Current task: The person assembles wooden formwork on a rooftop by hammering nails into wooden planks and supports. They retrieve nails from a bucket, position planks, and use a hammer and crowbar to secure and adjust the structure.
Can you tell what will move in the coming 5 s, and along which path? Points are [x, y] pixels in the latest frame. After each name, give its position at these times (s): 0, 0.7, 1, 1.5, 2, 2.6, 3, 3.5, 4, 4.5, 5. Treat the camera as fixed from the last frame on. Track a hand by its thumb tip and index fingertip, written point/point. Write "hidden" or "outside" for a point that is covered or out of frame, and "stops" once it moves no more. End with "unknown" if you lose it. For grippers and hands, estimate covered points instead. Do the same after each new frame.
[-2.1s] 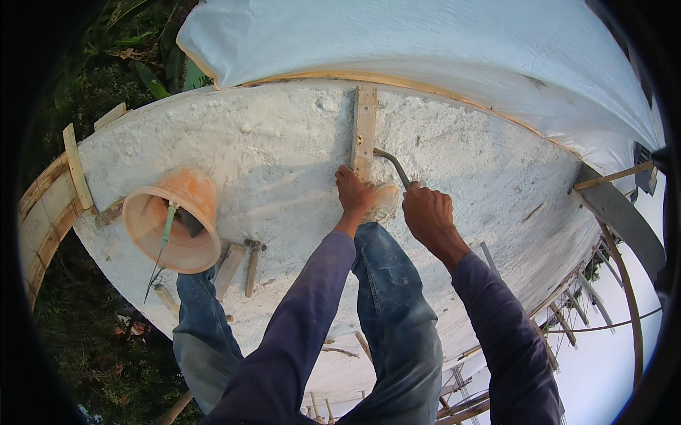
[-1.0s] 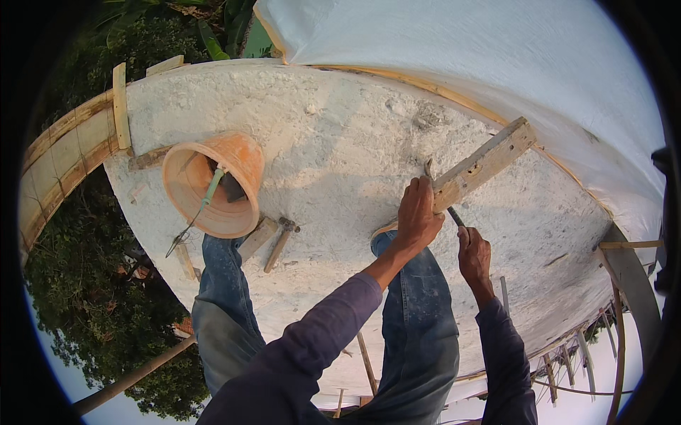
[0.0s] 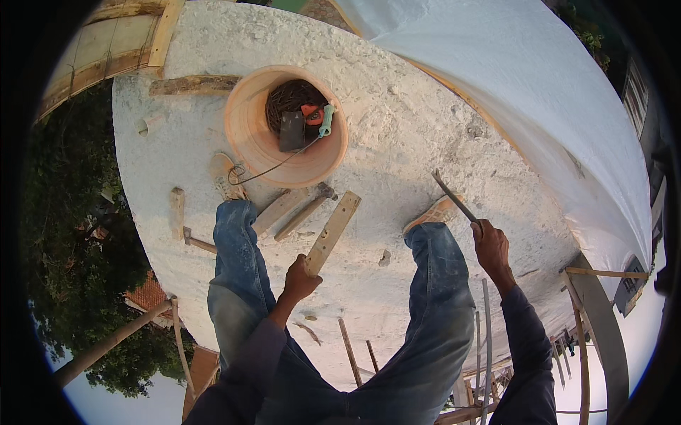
short wooden plank with nails: [331, 236] [244, 236] [194, 224] [149, 255] [164, 276] [164, 277] [146, 259] [113, 181] [117, 169] stops
metal crowbar: [455, 200] [339, 188] stops
pale wooden block: [178, 212] [178, 212] [178, 212] [178, 212] [196, 238] [202, 247] [202, 247] [202, 247] hidden hidden hidden
wooden-handled hatchet: [201, 244] [201, 244] [201, 244] [201, 244] [201, 244] [208, 241] [153, 234] [117, 151] [115, 143] [132, 143] [129, 147]
left hand: [321, 278]/[309, 263] [241, 268]/[261, 261] [202, 256]/[217, 242] [147, 270]/[154, 251] [161, 280]/[164, 270] [159, 284]/[166, 275] [145, 269]/[153, 261] [110, 191]/[123, 186] [113, 177]/[122, 181] stops
right hand: [473, 226]/[477, 229] [350, 238]/[356, 230] [317, 213]/[323, 205] [186, 191]/[183, 184] [206, 215]/[194, 218] [223, 254]/[220, 249] [160, 239]/[155, 218] [123, 167]/[133, 155] [121, 163]/[130, 151] [138, 158]/[143, 147] [135, 163]/[142, 154]

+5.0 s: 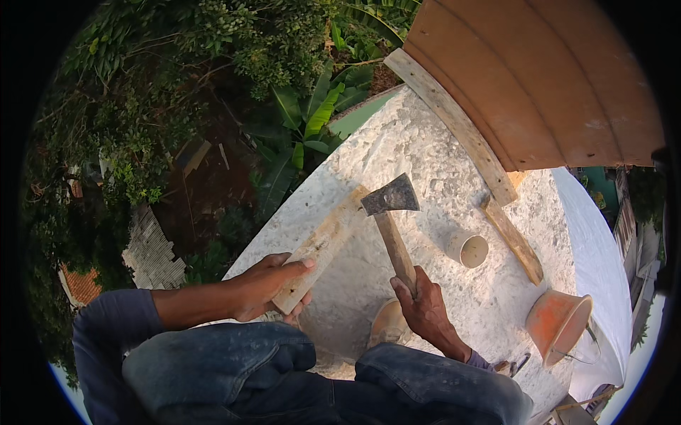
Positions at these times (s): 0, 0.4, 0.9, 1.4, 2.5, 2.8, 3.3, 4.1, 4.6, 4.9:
short wooden plank with nails: [321, 248] [323, 249] [327, 249] [325, 241] [320, 235] [315, 234] [331, 214] [325, 216] [323, 220] [311, 209]
wooden-handled hatchet: [395, 242] [390, 245] [403, 233] [420, 228] [527, 231] [389, 255] [399, 260] [435, 362] stops
left hand: [312, 259]/[308, 276] [317, 261]/[310, 275] [315, 262]/[307, 275] [318, 278]/[304, 271] [319, 275]/[307, 274] [318, 271]/[305, 270] [299, 264]/[285, 235] [285, 261]/[283, 237] [297, 269]/[295, 243] [279, 251]/[279, 229]
right hand: [395, 280]/[407, 272] [389, 280]/[402, 274] [401, 269]/[405, 275] [411, 268]/[411, 272] [464, 291]/[447, 299] [387, 302]/[393, 301] [395, 305]/[405, 304] [430, 376]/[439, 375] [490, 324]/[493, 319] [497, 353]/[497, 352]

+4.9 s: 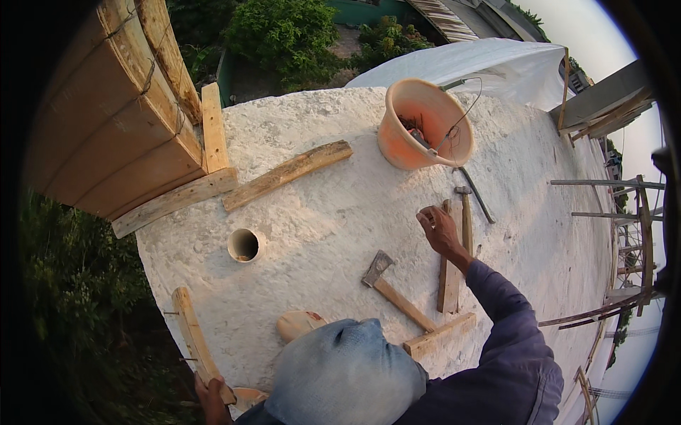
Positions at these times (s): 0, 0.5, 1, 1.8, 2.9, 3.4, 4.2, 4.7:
short wooden plank with nails: [198, 342] [200, 334] [163, 349] [114, 289] [125, 225] [140, 209] [145, 200] [154, 188]
wooden-handled claw hammer: [467, 221] [467, 227] [469, 212] [409, 238] [378, 206] [288, 188] [96, 240] [129, 246]
left hand: [215, 380]/[206, 369] [223, 371]/[213, 363] [184, 366]/[184, 366] [120, 289]/[128, 297] [123, 226]/[132, 225] [140, 220]/[147, 214] [147, 214]/[155, 211] [158, 209]/[162, 200]
right hand: [420, 217]/[423, 214] [464, 241]/[473, 238] [464, 241]/[471, 246] [416, 261]/[427, 241] [394, 223]/[400, 209] [339, 237]/[341, 227] [119, 245]/[134, 232] [146, 255]/[158, 244]

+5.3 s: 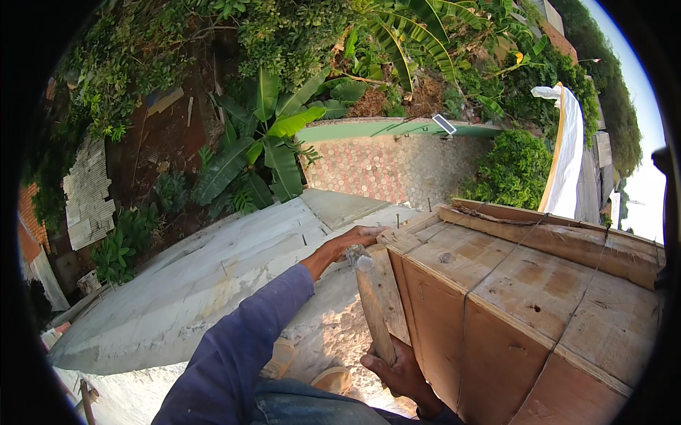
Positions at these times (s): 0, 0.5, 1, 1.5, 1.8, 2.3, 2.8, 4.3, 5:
short wooden plank with nails: [406, 229] [406, 229] [406, 228] [408, 228] [407, 228] [410, 228] [405, 212] [389, 229] [398, 222]
wooden-handled claw hammer: [372, 308] [381, 305] [376, 307] [380, 305] [377, 304] [386, 299] [388, 309] [402, 254] [384, 59]
left hand: [384, 237]/[389, 231] [383, 242]/[391, 229] [385, 230]/[391, 229] [388, 229]/[394, 224] [386, 229]/[393, 227] [387, 230]/[392, 230] [387, 222]/[388, 217] [390, 235]/[392, 233] [383, 229]/[385, 233]
right hand: [361, 359]/[371, 357] [366, 353]/[375, 353] [365, 355]/[374, 350] [366, 351]/[376, 348] [366, 353]/[375, 347] [366, 346]/[373, 334] [369, 353]/[376, 342] [380, 302]/[383, 278] [369, 76]/[391, 89]

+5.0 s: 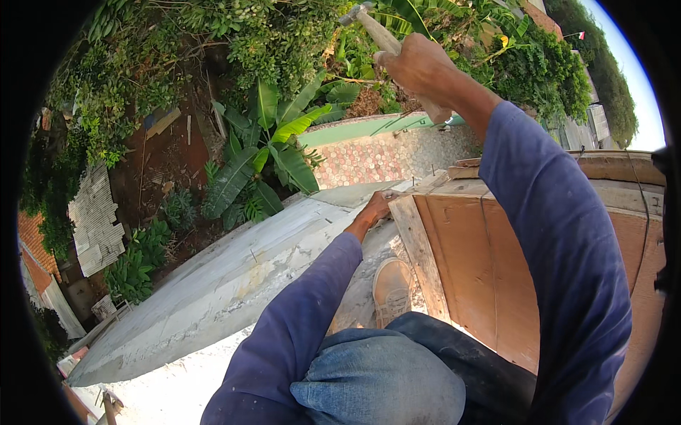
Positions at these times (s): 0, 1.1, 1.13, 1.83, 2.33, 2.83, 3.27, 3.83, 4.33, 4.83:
short wooden plank with nails: [413, 189] [420, 196] [421, 195] stops
wooden-handled claw hammer: [394, 49] [443, 135] [444, 136] [452, 120] [436, 75] [443, 63] [453, 54] [455, 55] [445, 60] [455, 57]
right hand: [386, 61]/[400, 70] [452, 142]/[448, 127] [453, 144]/[449, 130] [458, 135]/[455, 120] [444, 95]/[442, 78] [447, 86]/[447, 68] [456, 72]/[455, 57] [455, 77]/[458, 59] [447, 78]/[450, 62] [454, 80]/[455, 62]

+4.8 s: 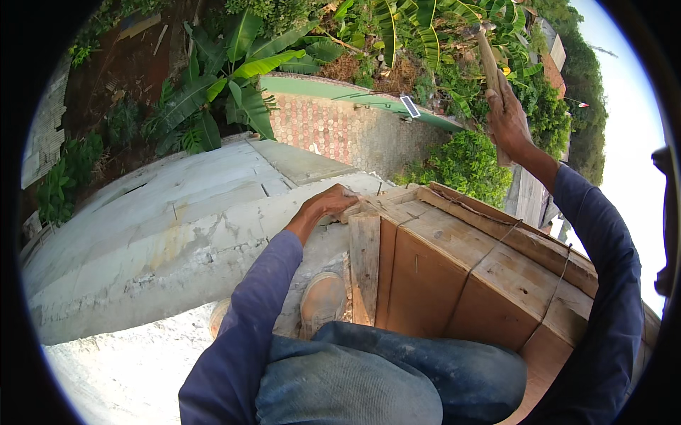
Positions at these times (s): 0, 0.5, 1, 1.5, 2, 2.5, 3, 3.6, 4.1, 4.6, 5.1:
wooden-handled claw hammer: [493, 85] [481, 94] [467, 113] [447, 176] [439, 151] [435, 162] [441, 170] [447, 122] [445, 131] [439, 125] [454, 140]
left hand: [361, 198]/[353, 203] [362, 200]/[354, 204] [361, 200]/[352, 202] [360, 196]/[356, 198] [361, 199]/[359, 201] [358, 196]/[350, 202] [358, 199]/[351, 206] [359, 201]/[352, 208] [357, 201]/[350, 200] [355, 219]/[348, 204] [356, 217]/[348, 205]
right hand: [480, 107]/[488, 88] [470, 115]/[477, 96] [465, 129]/[471, 106] [455, 161]/[456, 143] [449, 154]/[454, 156] [440, 163]/[449, 175] [443, 168]/[458, 186] [444, 130]/[460, 151] [446, 135]/[462, 157] [442, 132]/[461, 154] [459, 142]/[469, 162]

